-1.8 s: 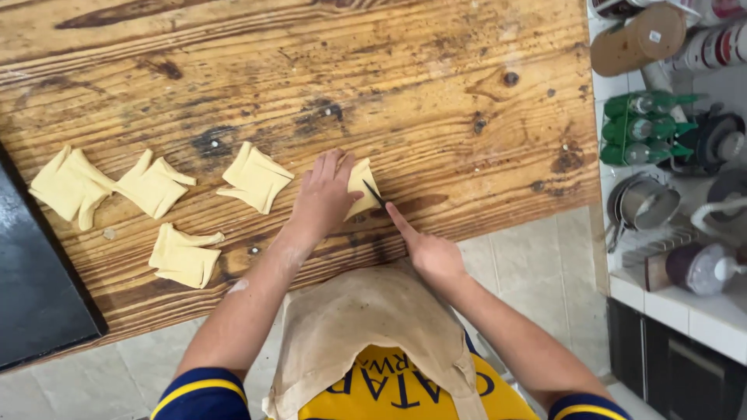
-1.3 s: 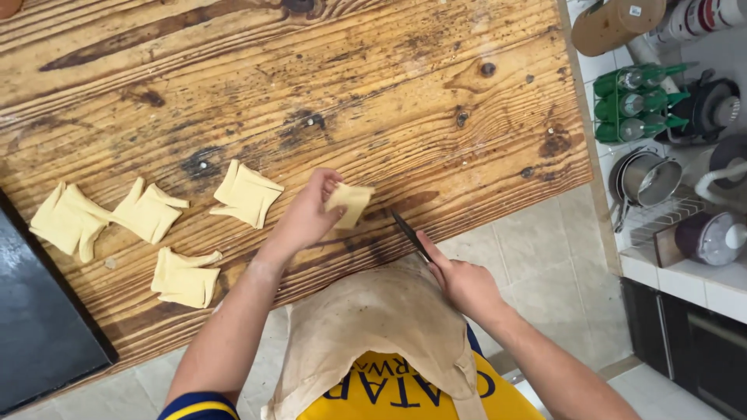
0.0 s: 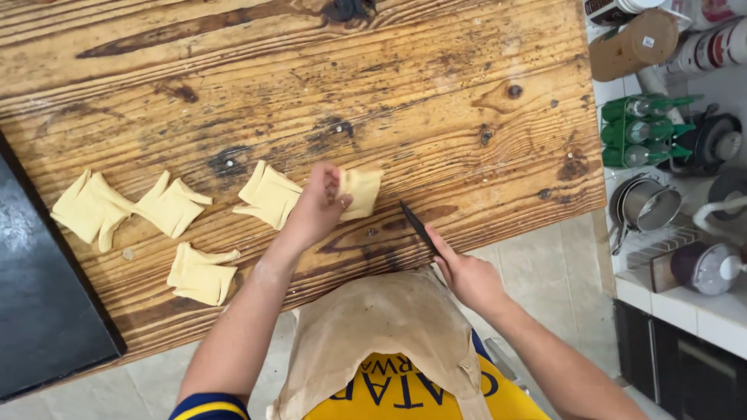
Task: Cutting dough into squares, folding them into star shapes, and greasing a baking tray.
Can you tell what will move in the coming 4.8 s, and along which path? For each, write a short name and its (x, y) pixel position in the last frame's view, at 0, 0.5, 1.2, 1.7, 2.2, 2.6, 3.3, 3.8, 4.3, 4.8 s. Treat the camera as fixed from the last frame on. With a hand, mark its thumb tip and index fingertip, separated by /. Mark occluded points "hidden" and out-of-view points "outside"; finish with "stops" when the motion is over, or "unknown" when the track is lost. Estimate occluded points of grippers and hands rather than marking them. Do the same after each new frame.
dark kitchen knife: (426, 238) (390, 194) (426, 215) (435, 174) (433, 189) stops
pale yellow dough piece: (358, 192) (346, 176) (349, 174) (342, 177) stops
pale yellow dough piece: (202, 275) (202, 275) (202, 275) (203, 271) (196, 289) (181, 300) (185, 291) (182, 288) (187, 289) (207, 280)
left hand: (351, 203)/(340, 181) (341, 176)/(335, 156) (345, 184)/(328, 159) (180, 270)/(148, 256) (188, 289)/(171, 277) (163, 301)/(155, 294) (161, 314)/(149, 308) (157, 308)/(146, 298) (164, 320)/(158, 302) (191, 297)/(179, 280)
right hand: (438, 263)/(427, 230) (411, 221)/(393, 192) (435, 239)/(422, 202) (415, 223)/(431, 185) (212, 319)/(193, 285) (155, 302)/(152, 283) (170, 329)/(167, 310) (180, 309)/(177, 298) (177, 314)/(174, 309) (203, 294)/(194, 297)

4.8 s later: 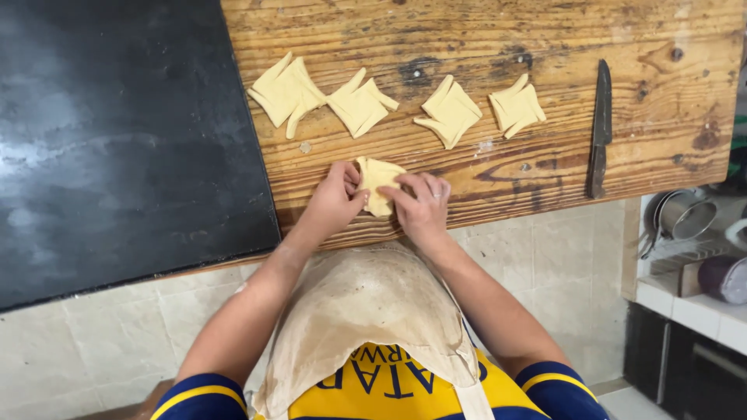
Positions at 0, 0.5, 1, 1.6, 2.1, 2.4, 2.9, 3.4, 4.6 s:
pale yellow dough piece: (378, 186) (385, 187) (385, 184) (391, 189) (390, 194) (388, 191) (400, 188) (396, 189) (392, 189)
left hand: (370, 197)/(357, 180) (363, 179)/(367, 168) (371, 197)/(377, 193) (385, 183)/(367, 163) (363, 210)/(373, 206) (373, 208)/(378, 202) (381, 185)/(387, 166) (386, 202)/(382, 187) (385, 202)/(381, 189)
right hand: (390, 192)/(383, 193) (376, 211)/(379, 198) (370, 209)/(378, 198) (399, 209)/(395, 198) (382, 207)/(386, 196) (379, 211)/(377, 199) (395, 205)/(391, 192) (397, 217)/(403, 204) (393, 205)/(400, 203)

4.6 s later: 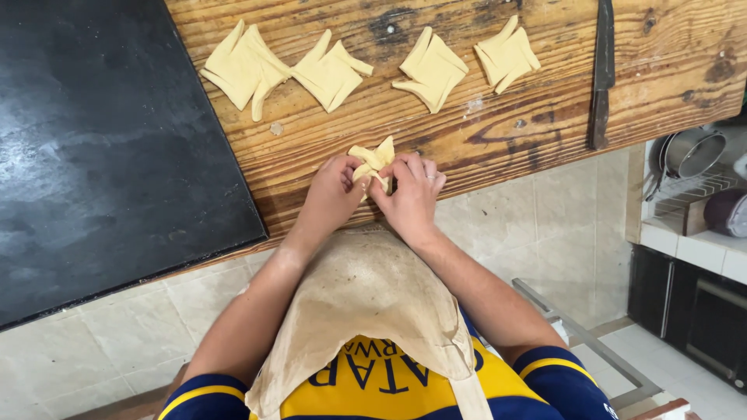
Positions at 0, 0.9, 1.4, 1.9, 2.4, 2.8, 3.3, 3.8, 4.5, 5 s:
pale yellow dough piece: (373, 166) (372, 169) (370, 170) (370, 172) (364, 170) (381, 158) outside stops
pale yellow dough piece: (432, 71) (432, 71) (432, 71) (432, 71) (432, 71) (432, 71) (441, 69) (414, 124) (393, 145) (393, 150)
left hand: (368, 180)/(362, 167) (359, 181)/(360, 172) (371, 205)/(380, 185) (359, 202)/(370, 178) (363, 210)/(377, 186) (329, 166)/(336, 144) (425, 72)/(417, 37) (415, 113)/(408, 94) (364, 158)/(369, 146) (388, 155)/(389, 114)
right hand: (377, 182)/(384, 180) (374, 198)/(373, 178) (393, 192)/(385, 188) (393, 189)/(378, 169) (372, 177)/(375, 141) (394, 162)/(411, 129) (468, 78)/(486, 45) (421, 134)/(443, 70) (388, 165)/(394, 146) (383, 184)/(389, 154)

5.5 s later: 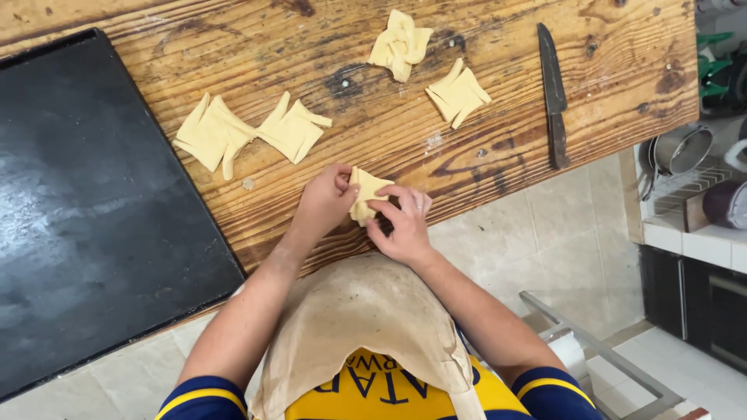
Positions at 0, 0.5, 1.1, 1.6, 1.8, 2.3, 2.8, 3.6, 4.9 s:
pale yellow dough piece: (368, 195) (355, 194) (358, 189) (346, 198) (340, 198) (341, 200) (336, 197) (343, 196) (334, 203)
left hand: (359, 194)/(351, 174) (333, 217)/(347, 220) (360, 193)/(353, 179) (333, 203)/(324, 175) (329, 203)/(325, 189) (324, 218)/(332, 216) (328, 215)/(333, 213) (336, 204)/(332, 191) (331, 210)/(327, 203)
right hand: (367, 221)/(370, 207) (353, 215)/(355, 202) (372, 204)/(365, 207) (349, 218)/(356, 206) (346, 206)/(344, 182) (329, 186)/(341, 171) (341, 215)/(339, 206) (346, 222)/(346, 208) (335, 215)/(330, 205)

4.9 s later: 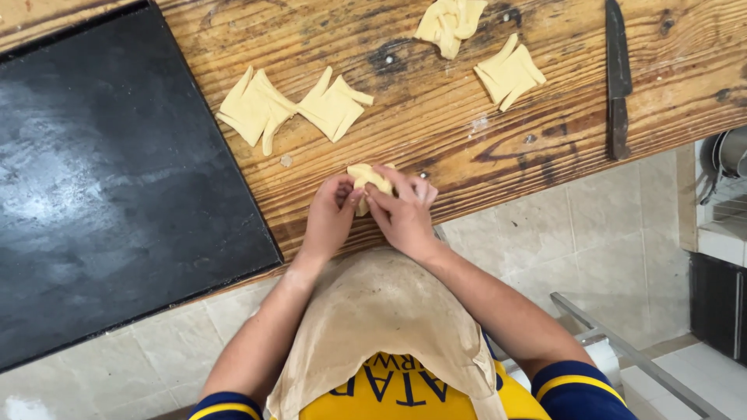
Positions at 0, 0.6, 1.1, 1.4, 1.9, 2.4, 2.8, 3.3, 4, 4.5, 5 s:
pale yellow dough piece: (368, 187) (367, 186) (371, 192) (371, 189) (367, 185) (367, 201) (395, 59) stops
pale yellow dough piece: (334, 106) (334, 106) (334, 106) (334, 106) (334, 106) (338, 106) (342, 146) (355, 180) (352, 178) (351, 178) (357, 178)
left hand: (365, 193)/(361, 186) (354, 190)/(359, 184) (363, 203)/(352, 197) (376, 223)/(375, 201) (363, 217)/(368, 193) (332, 105)/(313, 86) (339, 144)/(330, 117) (351, 171)/(343, 168) (340, 202)/(346, 200) (350, 182)/(338, 158) (346, 184)/(348, 180)
right hand: (369, 198)/(365, 187) (367, 192)/(366, 192) (386, 214)/(386, 192) (402, 209)/(394, 203) (396, 196)/(375, 173) (371, 212)/(371, 182) (413, 101)/(433, 63) (362, 224)/(359, 162) (353, 201)/(347, 192) (363, 202)/(357, 187) (359, 208)/(361, 189)

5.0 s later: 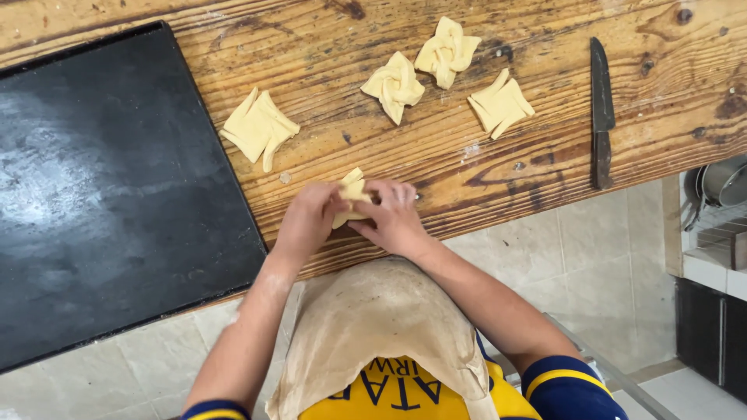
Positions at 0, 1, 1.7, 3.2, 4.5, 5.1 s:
pale yellow dough piece: (351, 197) (353, 201) (361, 201) (361, 200) (360, 201) (366, 201)
left hand: (340, 203)/(342, 199) (326, 222)/(336, 221) (358, 200)/(337, 190) (352, 212)/(347, 191) (349, 214)/(350, 201) (362, 229)/(366, 211)
right hand: (352, 226)/(355, 207) (354, 221)/(352, 210) (373, 215)/(365, 208) (379, 202)/(375, 203) (351, 228)/(358, 209) (394, 219)/(381, 216)

